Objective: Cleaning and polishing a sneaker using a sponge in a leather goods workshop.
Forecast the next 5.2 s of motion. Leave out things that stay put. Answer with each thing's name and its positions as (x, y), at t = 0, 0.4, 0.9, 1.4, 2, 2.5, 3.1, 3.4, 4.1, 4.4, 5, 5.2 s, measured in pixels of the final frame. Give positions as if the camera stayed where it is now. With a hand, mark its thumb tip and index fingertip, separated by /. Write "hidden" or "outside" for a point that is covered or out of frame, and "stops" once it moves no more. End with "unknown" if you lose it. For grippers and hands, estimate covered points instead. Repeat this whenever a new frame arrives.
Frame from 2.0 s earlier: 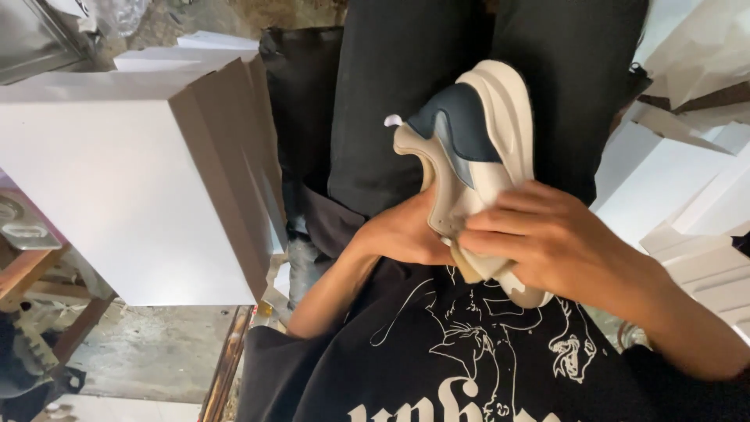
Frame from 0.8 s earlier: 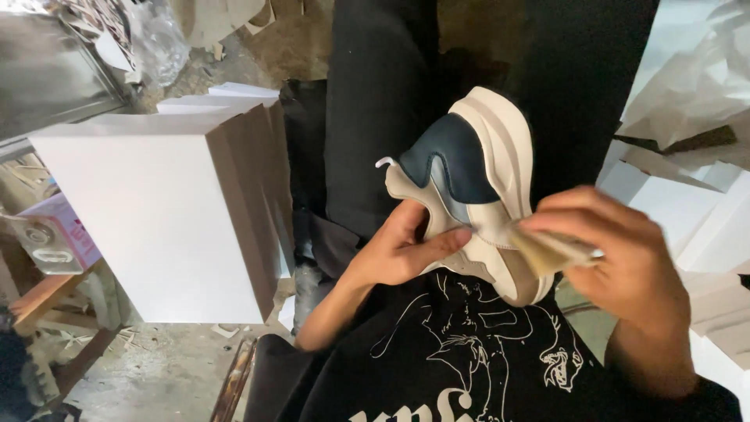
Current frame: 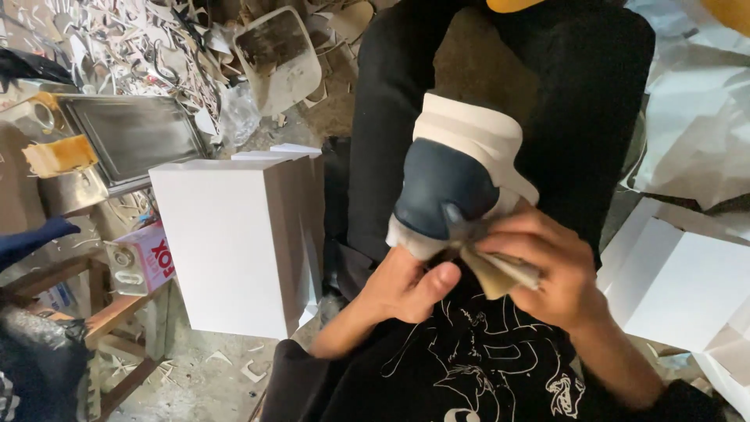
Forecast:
beige, white and navy sneaker: (459, 182) (502, 188) (511, 197) (505, 200) (493, 195) (505, 199) (531, 191) (541, 192) (541, 172) (538, 175) (536, 173) (532, 171)
folded tan sponge pad: (499, 270) (590, 256) (598, 219) (610, 198) (498, 267) (523, 271) (620, 275) (585, 277) (598, 244) (601, 247) (612, 238) (599, 244)
left hand: (453, 265)/(463, 206) (498, 256)/(498, 237) (509, 261)/(501, 277) (506, 268)/(484, 285) (476, 263)/(477, 280) (497, 268)/(495, 277) (526, 261)/(522, 273) (554, 262)/(536, 280) (550, 243)/(529, 264) (552, 246)/(534, 266) (556, 246)/(540, 257) (550, 246)/(535, 261)
right hand: (495, 251)/(481, 244) (551, 243)/(562, 224) (545, 208)/(568, 198) (583, 195)/(589, 178) (491, 245)/(492, 236) (527, 249)/(515, 241) (577, 259)/(589, 245) (577, 253)/(579, 239) (570, 215)/(593, 214) (576, 209)/(598, 219) (580, 218)/(605, 210) (569, 225)/(590, 218)

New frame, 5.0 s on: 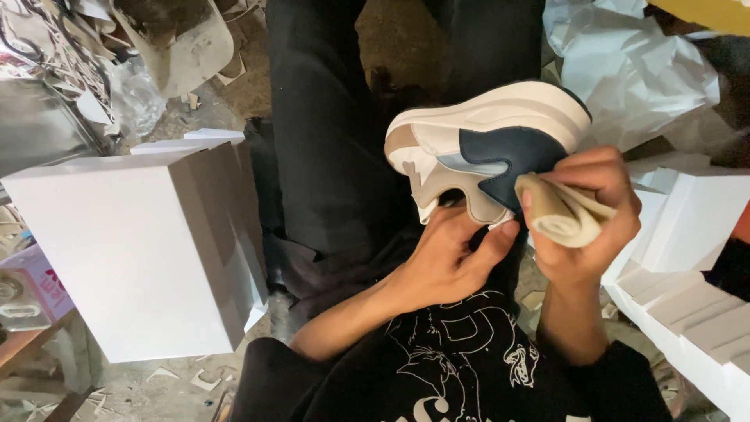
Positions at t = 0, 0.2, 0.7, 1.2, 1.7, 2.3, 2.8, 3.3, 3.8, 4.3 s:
beige, white and navy sneaker: (484, 150) (480, 148) (479, 151) (477, 152) (477, 152) (477, 151) (477, 159) (482, 170) (484, 162) (483, 150)
folded tan sponge pad: (561, 211) (550, 219) (581, 216) (558, 219) (557, 224) (558, 224) (546, 207) (648, 214) (528, 236) (507, 243)
left hand: (510, 227)/(494, 238) (505, 228)/(490, 243) (507, 227)/(494, 246) (502, 229)/(493, 249) (504, 231)/(496, 248) (499, 232)/(489, 248) (501, 240)/(491, 247) (512, 246)/(488, 262) (489, 227)/(486, 241) (468, 212)/(456, 242)
right hand: (530, 194)/(552, 183) (520, 203)/(539, 193) (527, 205)/(554, 196) (520, 198)/(551, 199) (518, 207)/(546, 199) (519, 198)/(547, 197) (512, 189)/(542, 189) (592, 213)/(602, 188) (500, 205)/(514, 206) (495, 218)/(500, 209)

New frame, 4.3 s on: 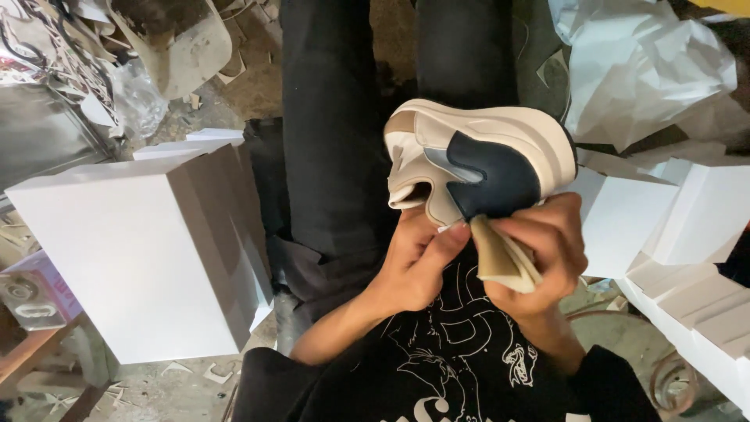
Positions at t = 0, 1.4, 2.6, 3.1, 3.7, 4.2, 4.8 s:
beige, white and navy sneaker: (477, 161) (470, 184) (467, 187) (467, 185) (478, 184) (479, 191) (480, 195)
folded tan sponge pad: (503, 254) (487, 270) (547, 275) (509, 251) (518, 267) (590, 213) (595, 249)
left hand: (462, 224)/(451, 253) (448, 261)/(453, 273) (473, 277)/(458, 266) (480, 280)/(473, 269) (484, 286)/(473, 270) (507, 299)/(486, 278) (519, 277)/(497, 281)
right hand: (490, 229)/(495, 220) (480, 250)/(480, 232) (517, 261)/(523, 248) (474, 260)/(507, 224) (511, 263)/(523, 238) (566, 209)/(604, 211) (558, 228)/(576, 218)

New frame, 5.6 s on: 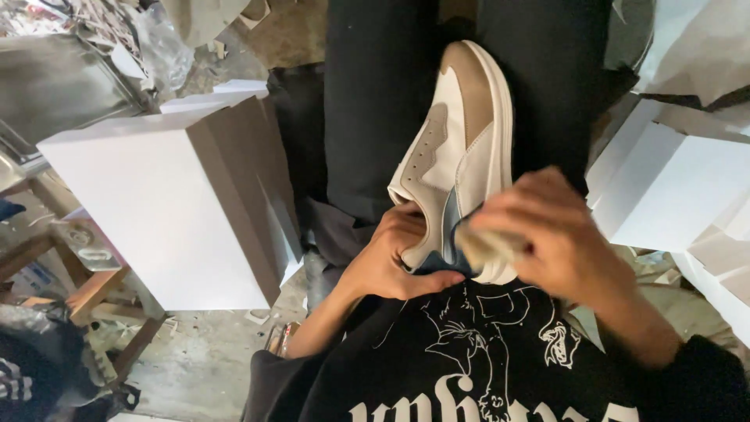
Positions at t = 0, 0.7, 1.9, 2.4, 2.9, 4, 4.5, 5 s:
beige, white and navy sneaker: (459, 166) (452, 168) (469, 151) (467, 160) stops
folded tan sponge pad: (487, 245) (491, 174) (511, 197) (503, 170) (499, 185) (497, 219) (498, 170) (500, 172)
left hand: (463, 275)/(404, 265) (451, 278)/(392, 263) (487, 209)/(494, 194) (478, 220)/(478, 209) (474, 225)/(466, 223) (465, 231)/(446, 238) (466, 235)/(440, 259) (469, 234)/(443, 256)
right hand: (485, 255)/(474, 227) (503, 170)/(483, 166) (485, 185)/(494, 175) (505, 171)/(495, 160) (499, 183)/(483, 173) (496, 197)/(478, 205) (478, 178)/(471, 172) (499, 174)/(488, 162)

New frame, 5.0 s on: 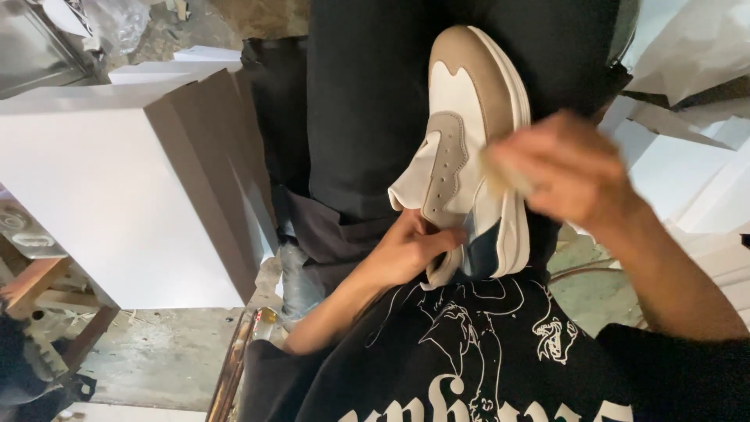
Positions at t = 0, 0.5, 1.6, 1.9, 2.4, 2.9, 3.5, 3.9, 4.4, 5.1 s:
beige, white and navy sneaker: (468, 155) (502, 143) (482, 139) (476, 140) (486, 138) (478, 149) (473, 150) (462, 154) (470, 145) (471, 148)
folded tan sponge pad: (504, 172) (514, 232) (545, 164) (534, 139) (544, 135) outside (551, 170) (647, 75) (586, 154) (525, 178)
left hand: (469, 237)/(442, 261) (469, 253)/(474, 258) (482, 216)/(459, 219) (472, 217)/(456, 218) (477, 217)/(464, 222) (450, 225)/(442, 228) (449, 225)/(444, 226) (434, 230)/(431, 235) (444, 222)/(446, 222) (448, 223)/(454, 216)
right hand: (502, 174)/(493, 162) (504, 209)/(515, 193) (530, 134)/(536, 118) (540, 103)/(532, 95) (542, 114)/(535, 101) outside (566, 150)/(555, 124) (602, 72)/(608, 68) (564, 127)/(581, 144) (547, 154)/(537, 134)

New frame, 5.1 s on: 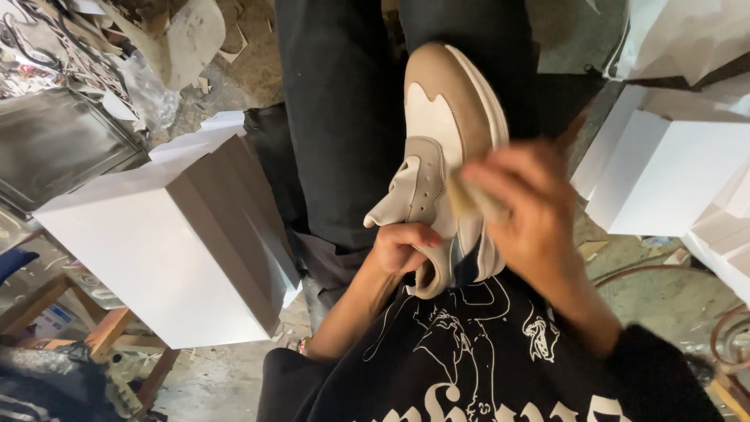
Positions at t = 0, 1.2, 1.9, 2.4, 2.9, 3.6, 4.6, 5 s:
beige, white and navy sneaker: (445, 168) (434, 136) (420, 127) (426, 140) (423, 120) (463, 98) (475, 109) (476, 103)
folded tan sponge pad: (473, 196) (592, 121) (464, 50) (482, 49) (482, 79) outside outside (551, 23)
left hand: (434, 239)/(439, 232) (434, 221)/(440, 172) (433, 175)/(433, 169) (441, 194)/(438, 191) (442, 171)/(417, 201) (486, 193)/(490, 192) (492, 192)/(492, 183) (492, 186)/(491, 188)
right hand: (491, 171)/(474, 156) (538, 119)/(551, 97) (459, 23)/(444, 26) (480, 18)/(464, 21) (504, 57)/(473, 36) outside outside (569, 23)/outside

